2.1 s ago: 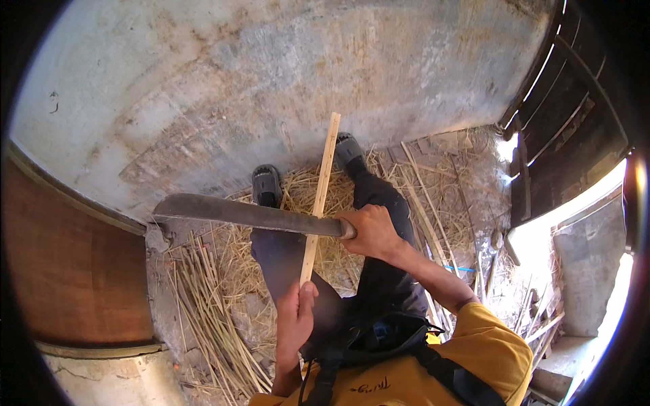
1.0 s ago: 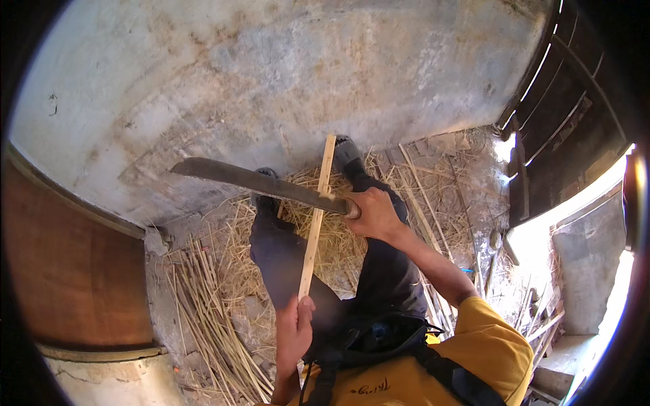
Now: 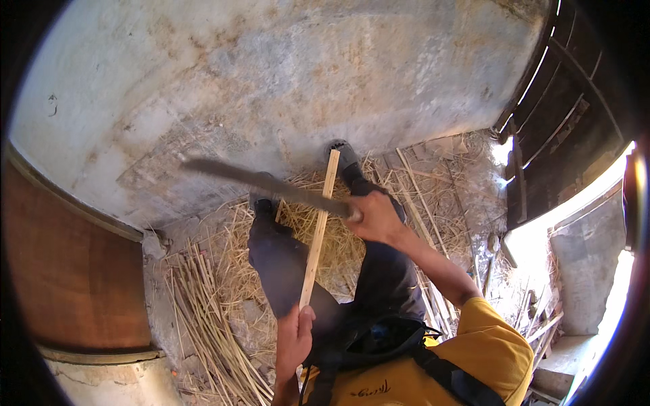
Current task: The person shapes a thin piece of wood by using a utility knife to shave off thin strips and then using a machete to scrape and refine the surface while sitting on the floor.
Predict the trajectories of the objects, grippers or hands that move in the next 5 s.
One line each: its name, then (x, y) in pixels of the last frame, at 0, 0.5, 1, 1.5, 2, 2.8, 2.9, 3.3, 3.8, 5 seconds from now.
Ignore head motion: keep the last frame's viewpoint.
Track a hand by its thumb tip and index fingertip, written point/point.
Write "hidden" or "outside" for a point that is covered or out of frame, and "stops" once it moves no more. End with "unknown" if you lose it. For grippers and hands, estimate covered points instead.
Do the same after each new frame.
long machete with wooden handle: (272, 185) (256, 236) (352, 113) (391, 106) (392, 107) (389, 107) (393, 105) (396, 106) (399, 105) (456, 61)
thin pale wooden strip: (318, 235) (316, 243) (321, 241) (340, 243) (339, 247) (338, 245) (338, 245) (339, 245) (339, 242) (346, 206)
left hand: (307, 307)/(311, 317) (304, 309)/(308, 317) (304, 313)/(307, 325) (311, 313)/(322, 319) (305, 314)/(319, 322) (307, 311)/(319, 320) (307, 311)/(319, 319) (306, 311)/(318, 319) (309, 308)/(321, 316) (286, 318)/(292, 323)
right hand: (349, 222)/(344, 207) (348, 228)/(341, 216) (360, 177)/(355, 178) (363, 180)/(357, 177) (364, 182)/(361, 179) (363, 185)/(366, 180) (364, 184)/(367, 178) (368, 182)/(369, 178) (369, 178)/(370, 175) (421, 92)/(408, 92)

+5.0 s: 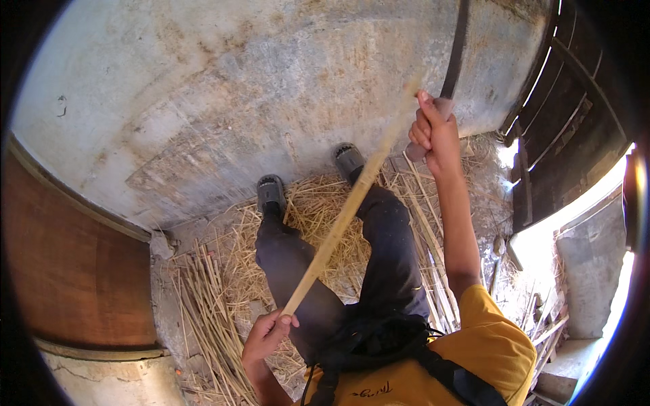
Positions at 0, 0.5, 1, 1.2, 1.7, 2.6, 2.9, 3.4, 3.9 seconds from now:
long machete with wooden handle: (455, 63) (273, 217) (258, 213) (257, 221) (252, 183) (257, 176) (254, 214) (251, 204) (256, 159)
thin pale wooden strip: (350, 207) (337, 175) (300, 186) (294, 178) (294, 164) (296, 160) (294, 175) stops
left hand: (291, 317)/(296, 322) (313, 292)/(319, 302) (304, 265)/(312, 271) (301, 247)/(309, 255) (304, 243)/(311, 251) (304, 243)/(306, 239) (301, 244)/(300, 238) (302, 242)/(303, 237) (304, 242)/(307, 236)
right hand: (422, 95)/(409, 95) (367, 225)/(357, 212) (341, 217)/(329, 204) (335, 212)/(328, 203) (322, 173)/(324, 168) (330, 172)/(327, 168) (330, 199)/(324, 194) (325, 196)/(321, 188) (318, 180)/(317, 175)

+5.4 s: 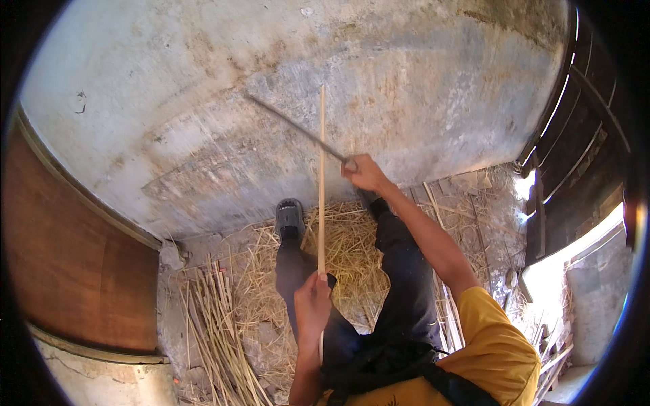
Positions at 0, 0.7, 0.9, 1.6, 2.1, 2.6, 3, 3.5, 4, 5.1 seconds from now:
long machete with wooden handle: (302, 130) (419, 138) (430, 142) (288, 283) (298, 254) (303, 235) (304, 239) (291, 270) (417, 134) (468, 176)
thin pale wooden strip: (322, 208) (373, 231) (396, 211) (390, 186) (382, 191) (379, 193) (382, 197) (383, 207) (373, 234) (377, 266)
left hand: (323, 276)/(327, 270) (339, 324)/(333, 316) (343, 319)/(343, 313) (346, 314)/(353, 315) (342, 321)/(349, 326) (341, 321)/(349, 326) (342, 320)/(350, 329) (341, 326)/(347, 337) (327, 339)/(333, 347) (349, 359)/(343, 359)
right hand: (345, 174)/(344, 172) (368, 237)/(361, 234) (379, 245)/(371, 242) (386, 293)/(388, 282) (395, 273)/(394, 263) (391, 275)/(389, 260) (389, 278)/(386, 266) (388, 270)/(386, 260) (407, 215)/(404, 218) (433, 201)/(421, 206)

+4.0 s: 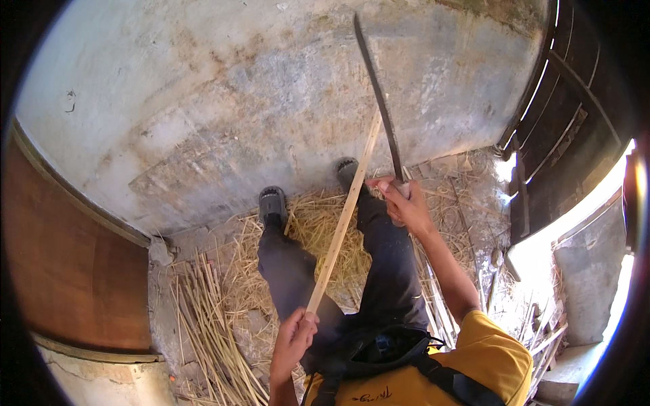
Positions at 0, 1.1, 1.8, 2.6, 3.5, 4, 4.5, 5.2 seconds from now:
long machete with wooden handle: (384, 112) (436, 147) (424, 157) (368, 131) (374, 119) (278, 190) (259, 184) (253, 148)
thin pale wooden strip: (348, 208) (351, 235) (332, 236) (199, 240) (313, 165) (297, 155) stops
left hand: (310, 314)/(317, 323) (332, 331)/(326, 330) (310, 277)/(301, 239) (180, 238)/(205, 230) (345, 285)/(345, 270) (314, 280)/(323, 279) (311, 280)/(318, 282) (309, 281)/(315, 283)
right hand: (379, 187)/(377, 191) (403, 171)/(391, 178) (391, 180)/(380, 184) (359, 222)/(352, 213) (326, 199)/(326, 201) (353, 223)/(345, 209) (345, 203)/(334, 190) (331, 162)/(328, 157)

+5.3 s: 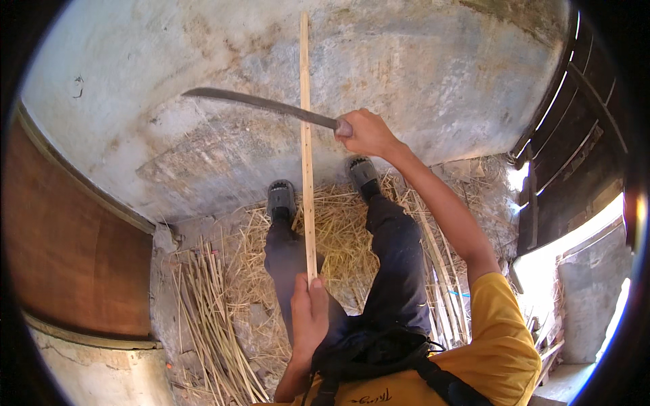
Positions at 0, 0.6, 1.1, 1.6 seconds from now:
long machete with wooden handle: (270, 105) (254, 131) (254, 128) (258, 95)
left hand: (315, 282)/(321, 285) (308, 281)/(317, 286) (308, 281)/(316, 286) (309, 267)/(310, 265)
right hand: (344, 141)/(343, 138) (335, 137)/(333, 135) (335, 132)/(330, 131) (327, 121)/(326, 118)

